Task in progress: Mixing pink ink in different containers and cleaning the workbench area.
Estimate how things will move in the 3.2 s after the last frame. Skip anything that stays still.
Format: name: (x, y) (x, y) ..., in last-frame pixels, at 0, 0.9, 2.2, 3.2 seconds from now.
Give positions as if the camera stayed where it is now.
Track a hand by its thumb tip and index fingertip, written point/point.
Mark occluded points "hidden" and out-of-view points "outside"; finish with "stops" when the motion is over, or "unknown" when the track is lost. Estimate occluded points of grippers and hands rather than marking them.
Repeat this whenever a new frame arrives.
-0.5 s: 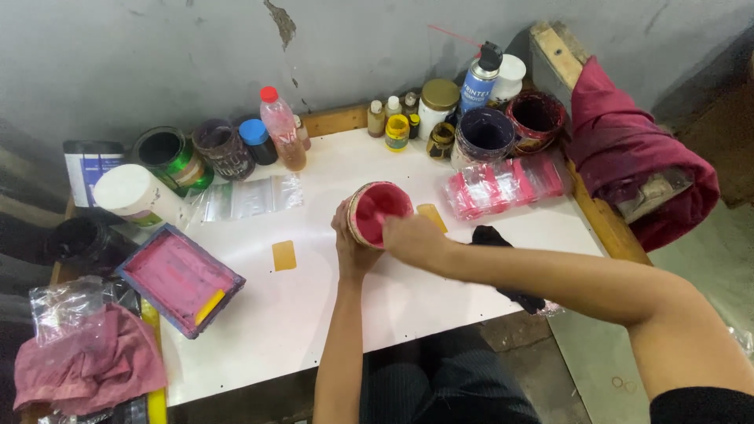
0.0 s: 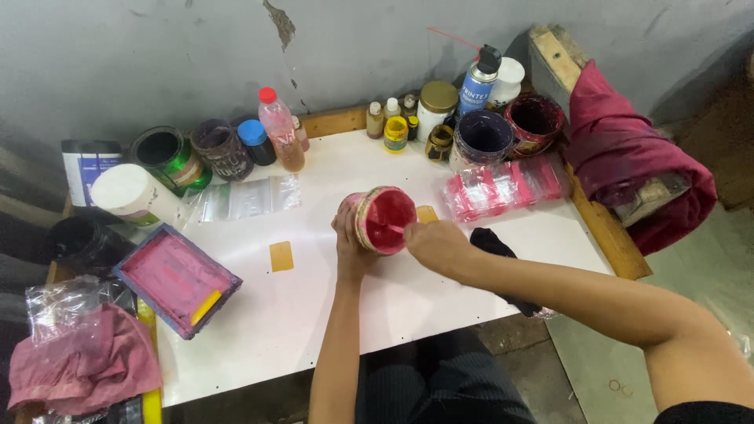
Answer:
ink-stained mixing spatula with green handle: (397, 228) (395, 241) (396, 244) (402, 245)
right hand: (421, 237)/(420, 242) (416, 241)/(414, 258) (408, 252)/(417, 258) (423, 256)/(433, 258)

